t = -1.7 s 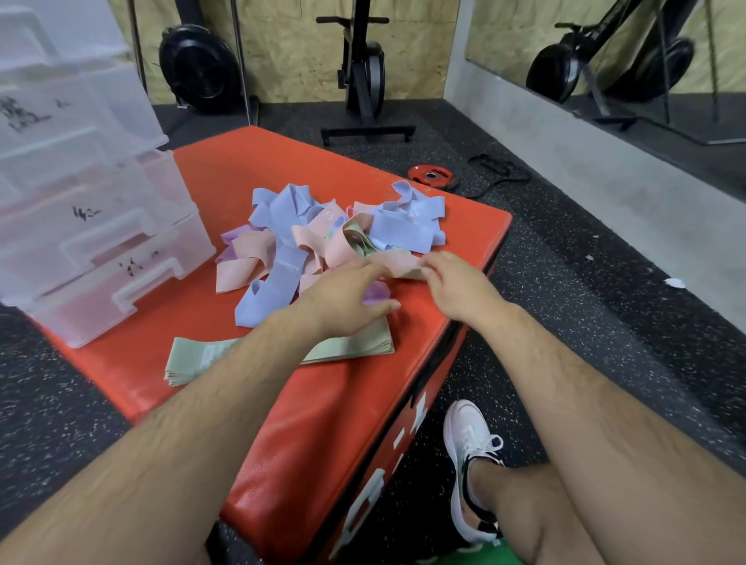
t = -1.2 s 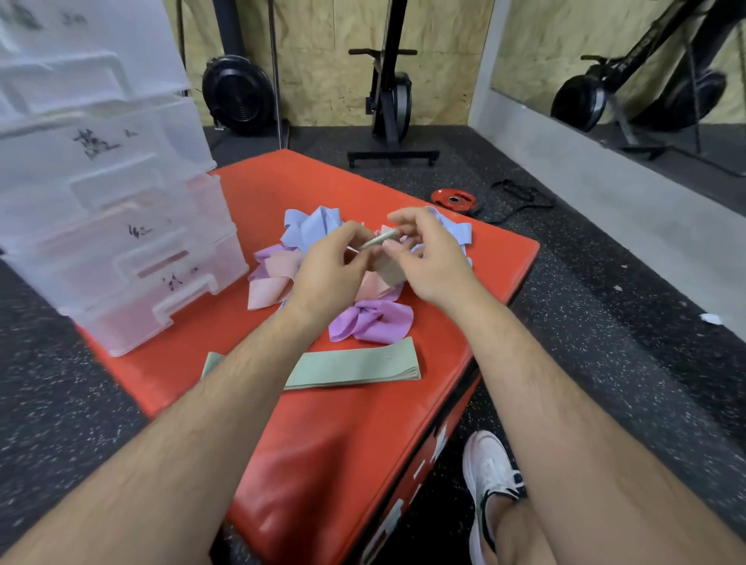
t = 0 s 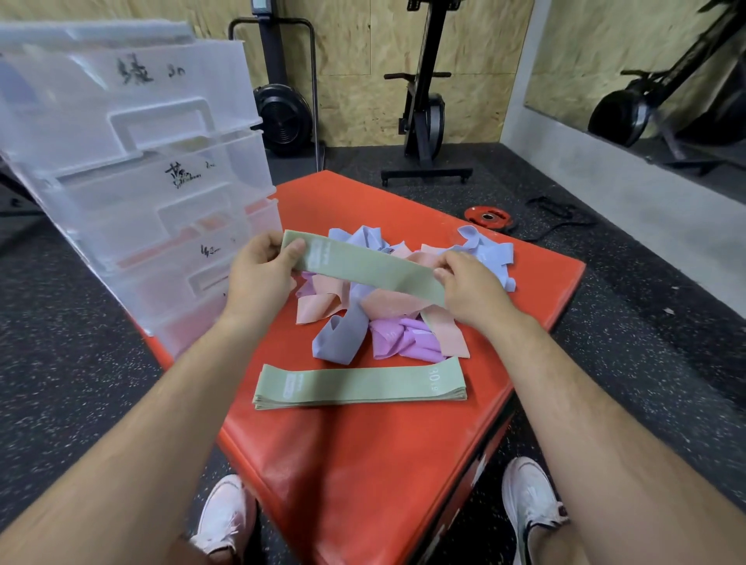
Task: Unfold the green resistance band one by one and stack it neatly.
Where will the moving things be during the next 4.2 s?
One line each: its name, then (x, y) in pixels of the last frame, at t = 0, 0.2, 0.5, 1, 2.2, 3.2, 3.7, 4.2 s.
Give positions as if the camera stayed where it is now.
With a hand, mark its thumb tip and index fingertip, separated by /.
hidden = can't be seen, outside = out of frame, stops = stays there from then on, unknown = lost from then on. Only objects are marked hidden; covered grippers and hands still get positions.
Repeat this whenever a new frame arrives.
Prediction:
green resistance band: (364, 267) (363, 290) (362, 358) (366, 381) stops
green resistance band: hidden hidden hidden hidden (414, 278) (403, 211) (350, 318) (363, 331)
left hand: (298, 242)/(302, 246) (287, 266)/(286, 274) (274, 352)/(273, 338) (308, 389)/(303, 364) (404, 274)/(406, 273) (397, 161)/(409, 165) (346, 293)/(345, 293) (317, 358)/(311, 357)
right hand: (438, 271)/(436, 277) (434, 283)/(438, 286) (432, 339)/(429, 338) (420, 368)/(419, 357) (437, 302)/(426, 287) (434, 239)/(436, 209) (387, 291)/(382, 282) (421, 309)/(425, 307)

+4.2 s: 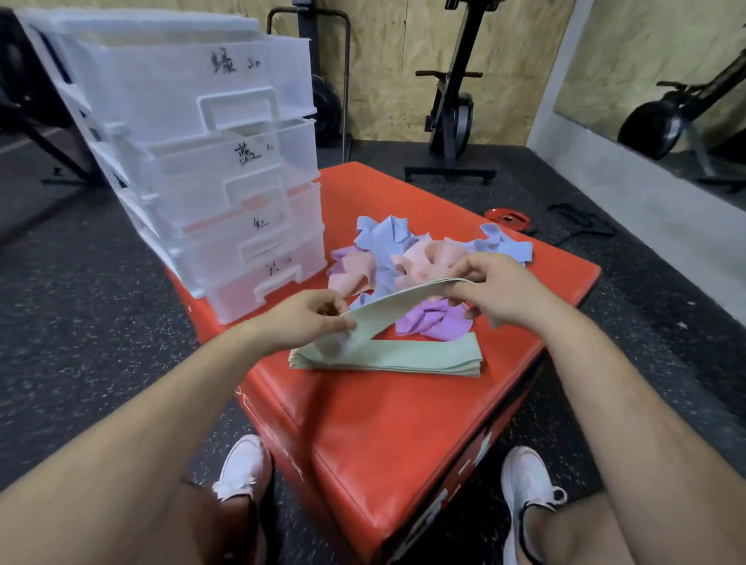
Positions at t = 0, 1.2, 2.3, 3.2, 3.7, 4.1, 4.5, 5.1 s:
green resistance band: (390, 308) (385, 350) hidden hidden hidden hidden hidden hidden
stack of green resistance bands: (386, 359) (384, 357) (413, 356) (448, 360) (418, 358) (403, 361) (386, 359) (396, 354)
left hand: (350, 326)/(344, 324) (328, 374)/(337, 332) (412, 386)/(418, 359) (427, 391)/(446, 346) (372, 376)/(374, 350) (373, 376)/(368, 330) (376, 375)/(373, 316) (368, 349)/(370, 343)
right hand: (447, 289)/(450, 287) (443, 380)/(435, 338) (461, 354)/(468, 354) (512, 341)/(510, 336) (456, 331)/(460, 325) (385, 342)/(399, 331) (376, 336)/(384, 349) (418, 351)/(431, 358)

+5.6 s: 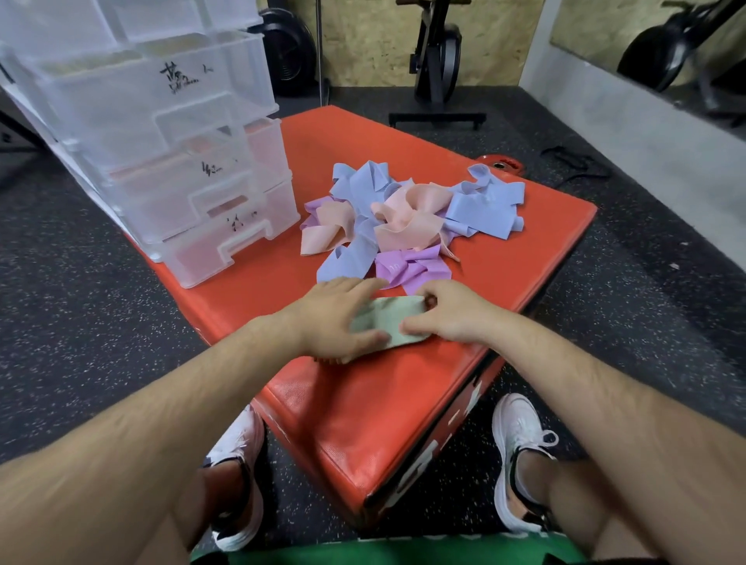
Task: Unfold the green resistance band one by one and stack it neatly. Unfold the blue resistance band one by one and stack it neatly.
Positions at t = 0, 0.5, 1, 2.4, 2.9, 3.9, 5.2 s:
stack of green resistance bands: (385, 323) (390, 333) (384, 330) (232, 279) (246, 268) (239, 274) (239, 274)
blue resistance band: (353, 254) (353, 254) (353, 254) (353, 254) (353, 254) (362, 257) (359, 305)
left hand: (381, 334)/(379, 288) (378, 356)/(380, 311) (369, 358)/(378, 300) (203, 260)/(185, 280) (226, 294)/(229, 277) (356, 297)/(355, 261) (347, 252)/(352, 256)
right hand: (402, 328)/(417, 319) (412, 351)/(414, 323) (410, 348)/(408, 321) (265, 265)/(260, 257) (262, 281)/(251, 263) (386, 286)/(377, 264) (373, 261)/(369, 246)

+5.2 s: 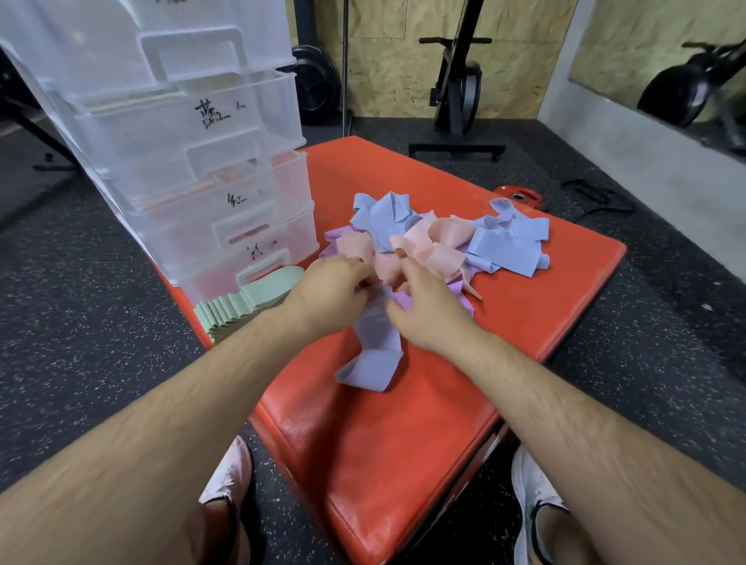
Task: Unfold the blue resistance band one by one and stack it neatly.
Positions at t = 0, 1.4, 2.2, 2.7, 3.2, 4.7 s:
blue resistance band: (375, 340) (394, 359) (400, 363) stops
blue resistance band: (509, 242) (509, 242) (509, 242) (509, 242) (509, 242) (448, 267)
purple resistance band: (437, 297) (437, 297) (435, 306) (438, 289) (396, 307) (396, 307)
left hand: (367, 287)/(371, 291) (292, 350)/(289, 347) (442, 330)/(438, 297) (429, 302)/(425, 287) (502, 273)/(505, 254) (448, 269)/(450, 250)
right hand: (393, 298)/(390, 282) (484, 366)/(487, 347) (449, 311)/(436, 305) (487, 290)/(468, 282) (537, 284)/(539, 262) (484, 295)/(473, 282)

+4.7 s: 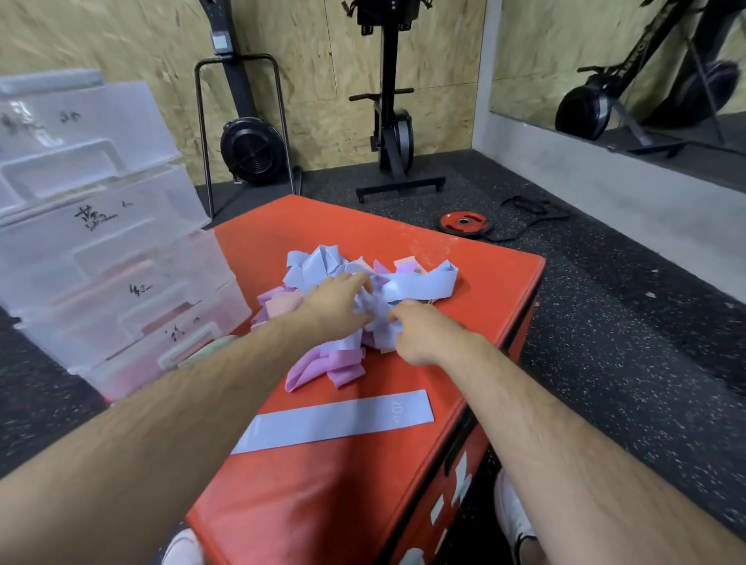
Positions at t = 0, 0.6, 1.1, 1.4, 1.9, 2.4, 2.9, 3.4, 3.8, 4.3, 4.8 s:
blue resistance band: (371, 312) (341, 277) (325, 240) (300, 289) (285, 335) (319, 431) (312, 435) (321, 439) stops
blue resistance band: (390, 326) (390, 326) (390, 326) (390, 326) (390, 326) (390, 326) (390, 326) (390, 326) (383, 313) (383, 312) (377, 319)
left hand: (368, 316)/(369, 297) (352, 207)/(345, 208) (328, 165)/(312, 168) (262, 158)/(243, 165) (178, 281)/(164, 300) (237, 429)/(218, 443) (238, 435)/(233, 403) (268, 433)/(277, 405) (362, 357)/(367, 338) (356, 340)/(362, 316) (366, 302)/(338, 273)
right hand: (404, 335)/(395, 323) (382, 254)/(362, 225) (337, 200)/(359, 176) (315, 282)/(313, 276) (376, 349)/(393, 349) (414, 404)/(415, 385) (406, 414)/(401, 381) (400, 400)/(397, 374) (395, 329)/(380, 317) (404, 294)/(393, 280) (408, 288)/(386, 276)

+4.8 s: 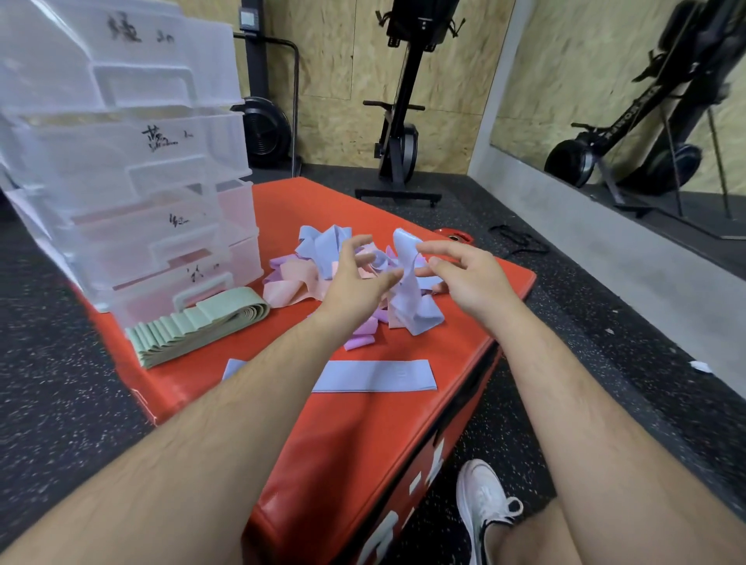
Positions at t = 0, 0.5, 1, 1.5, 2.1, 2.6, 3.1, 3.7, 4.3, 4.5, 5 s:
blue resistance band: (410, 283) (412, 276) (401, 324) (410, 321) (410, 314) (392, 314) (387, 313) (381, 321) (350, 318) (351, 321) (347, 304)
left hand: (399, 269)/(375, 239) (401, 302)/(394, 275) (404, 279)/(402, 282) (408, 278)/(407, 272) (393, 260)/(406, 255) (377, 256)/(386, 254) (366, 260)/(369, 273) (336, 268)/(345, 263) (331, 266)/(333, 260) (324, 260)/(325, 254) (275, 232)/(272, 228)
right hand: (438, 262)/(419, 249) (441, 253)/(424, 239) (422, 298)/(412, 267) (419, 277)/(424, 276) (410, 290)/(420, 286) (380, 283)/(399, 261) (403, 272)/(397, 285) (362, 283)/(361, 265) (334, 285)/(335, 264) (338, 295)/(346, 276) (377, 331)/(388, 327)

